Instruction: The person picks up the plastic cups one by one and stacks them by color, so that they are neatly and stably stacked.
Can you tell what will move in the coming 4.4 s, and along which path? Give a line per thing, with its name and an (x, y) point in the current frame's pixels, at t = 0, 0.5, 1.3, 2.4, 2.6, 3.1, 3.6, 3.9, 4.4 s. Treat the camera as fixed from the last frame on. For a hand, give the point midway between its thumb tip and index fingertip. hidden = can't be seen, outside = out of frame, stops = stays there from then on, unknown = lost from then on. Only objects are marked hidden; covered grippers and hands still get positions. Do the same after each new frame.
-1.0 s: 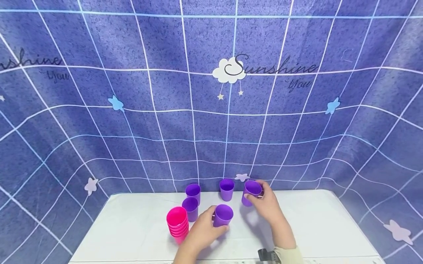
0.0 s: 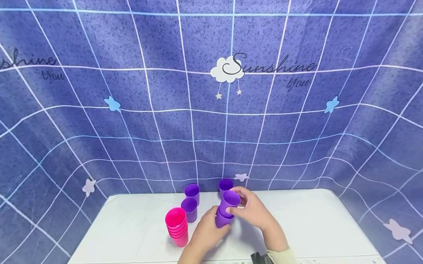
purple plastic cup: (223, 220) (221, 222) (218, 226) (216, 232) stops
purple plastic cup: (229, 203) (227, 208) (220, 217) (216, 224) stops
left hand: (222, 217) (221, 218) (219, 222) (215, 230) stops
right hand: (223, 201) (221, 206) (217, 216) (229, 191) (227, 190) (222, 189) stops

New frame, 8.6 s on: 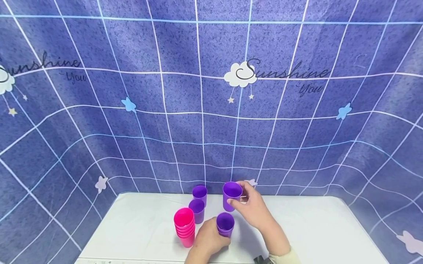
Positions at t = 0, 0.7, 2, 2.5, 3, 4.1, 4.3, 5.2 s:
purple plastic cup: (225, 224) (225, 225) (225, 232) stops
purple plastic cup: (232, 196) (230, 199) (226, 212) (225, 214) (225, 217) (224, 220) (225, 221) (224, 224)
right hand: (226, 193) (223, 196) (220, 209) (220, 212) (219, 216) (219, 220) (219, 221) (225, 226)

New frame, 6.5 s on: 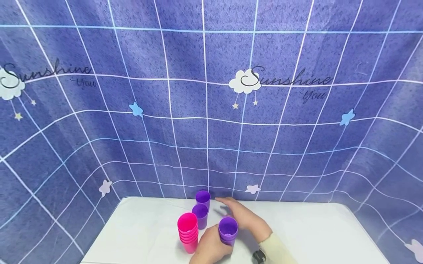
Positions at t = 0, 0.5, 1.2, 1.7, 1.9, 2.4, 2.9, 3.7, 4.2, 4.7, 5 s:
purple plastic cup: (203, 199) (203, 199) (211, 201) (214, 202) (215, 201) (220, 202) (224, 202) (232, 199) (233, 198) (235, 198) (237, 198)
right hand: (215, 207) (210, 202) (209, 210) (208, 204) (210, 201) (214, 202) (218, 201) (226, 197) (226, 196) (228, 195) (231, 194)

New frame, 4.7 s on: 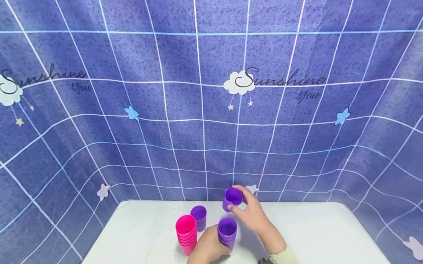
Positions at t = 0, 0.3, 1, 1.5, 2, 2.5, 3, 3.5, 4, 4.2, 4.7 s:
purple plastic cup: (227, 230) (227, 230) (228, 228) (228, 229) (229, 231) (228, 233) (228, 235) (228, 235) stops
purple plastic cup: (233, 199) (234, 199) (236, 202) (235, 205) (233, 209) (231, 213) (230, 217) (230, 219) (229, 224) stops
right hand: (226, 197) (229, 195) (230, 198) (229, 200) (227, 204) (223, 208) (223, 215) (222, 218) (221, 224) stops

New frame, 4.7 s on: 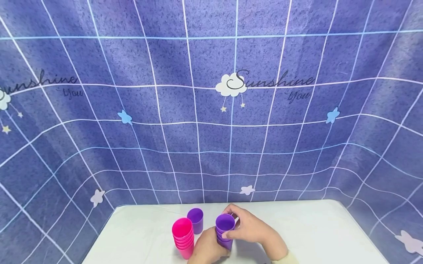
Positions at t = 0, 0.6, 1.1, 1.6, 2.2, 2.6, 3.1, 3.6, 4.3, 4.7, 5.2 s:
left hand: (223, 245) (226, 237) (229, 233) (229, 235) (228, 235) stops
right hand: (218, 227) (220, 227) (220, 227) (219, 228) (218, 220) (222, 212) (220, 212) (218, 208) (208, 212) (204, 214) (201, 216)

